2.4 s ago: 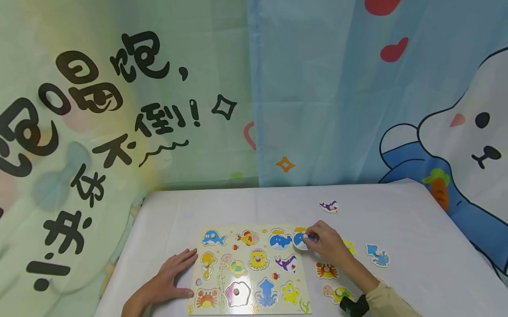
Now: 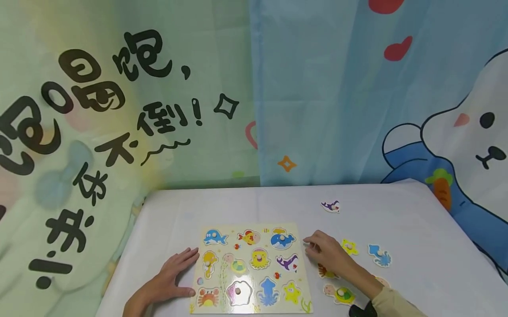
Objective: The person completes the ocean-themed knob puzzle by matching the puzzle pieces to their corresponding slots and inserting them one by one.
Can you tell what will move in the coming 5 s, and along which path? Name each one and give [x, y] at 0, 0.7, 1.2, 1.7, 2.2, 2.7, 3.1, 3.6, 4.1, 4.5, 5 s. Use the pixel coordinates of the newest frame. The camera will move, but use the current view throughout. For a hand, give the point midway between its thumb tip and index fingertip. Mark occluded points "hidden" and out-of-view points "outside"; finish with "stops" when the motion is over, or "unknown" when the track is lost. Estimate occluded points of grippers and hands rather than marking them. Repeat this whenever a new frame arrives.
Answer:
yellow starfish puzzle piece: [349, 247] [348, 246] [348, 245] [341, 248] [299, 281] [291, 289] stops
right hand: [314, 241] [355, 244] [355, 244] [348, 245] [307, 276] [299, 286] stops

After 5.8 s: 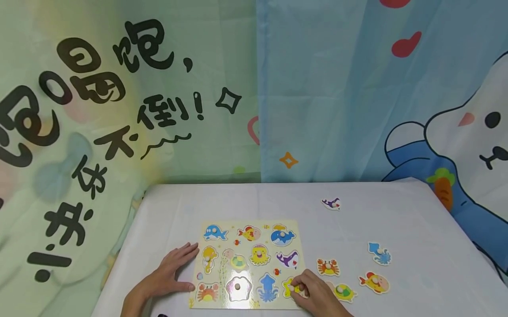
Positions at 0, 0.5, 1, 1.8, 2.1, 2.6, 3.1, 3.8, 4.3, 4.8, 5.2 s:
orange crab puzzle piece: [328, 267] [328, 267] [327, 266] [327, 266] [327, 267] [320, 266] [284, 264] [230, 284] [207, 292] stops
right hand: [300, 287] [308, 270] [333, 263] [333, 262] [333, 262] [327, 262] [291, 261] [245, 280] [222, 288] stops

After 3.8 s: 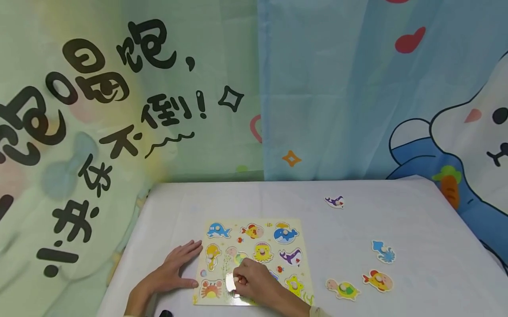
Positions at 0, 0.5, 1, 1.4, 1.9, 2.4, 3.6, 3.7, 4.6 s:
orange crab puzzle piece: [233, 281] [210, 288] [209, 290] [208, 289] [207, 290] [208, 286] [211, 289] stops
right hand: [248, 277] [225, 284] [223, 288] [222, 285] [219, 285] [214, 283] [349, 285] stops

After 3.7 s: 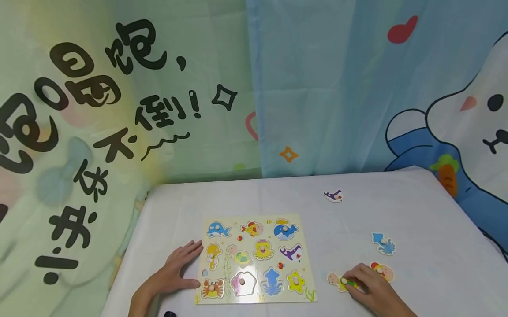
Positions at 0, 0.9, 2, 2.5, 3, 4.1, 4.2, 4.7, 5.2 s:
green turtle puzzle piece: [345, 283] [344, 282] [329, 274] [311, 269] [284, 261] [241, 255] stops
right hand: [350, 279] [349, 278] [332, 268] [314, 263] [290, 256] [251, 252] stops

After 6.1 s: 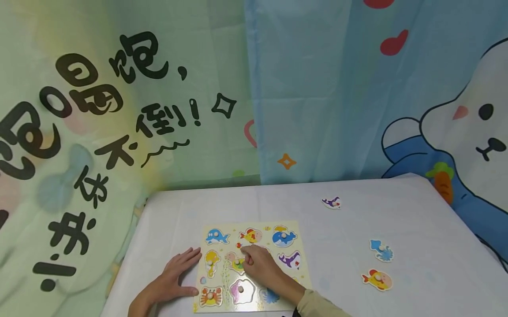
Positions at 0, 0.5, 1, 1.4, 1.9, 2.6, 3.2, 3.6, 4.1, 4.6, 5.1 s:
purple shark puzzle piece: [332, 203] [332, 203] [332, 202] [332, 202] [332, 203] [319, 213] [299, 237] [288, 256] [288, 261] stops
right hand: [255, 253] [279, 229] [328, 202] [340, 202] [341, 202] [330, 212] [309, 236] [300, 253] [298, 261] stops

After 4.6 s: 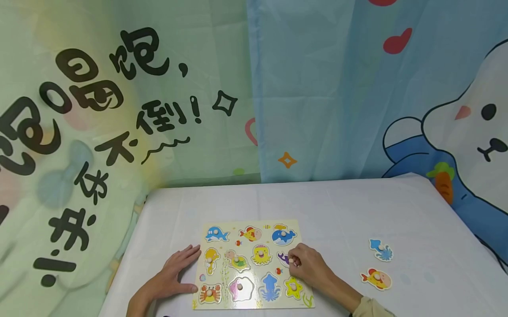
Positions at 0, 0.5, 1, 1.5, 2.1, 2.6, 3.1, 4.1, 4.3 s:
yellow and red fish puzzle piece: [378, 279] [378, 279] [378, 279] [378, 279] [375, 278] [374, 277] [374, 278] [332, 258] [316, 252]
right hand: [299, 260] [299, 259] [307, 257] [364, 266] [379, 272] [379, 273] [380, 273] [340, 254] [325, 249]

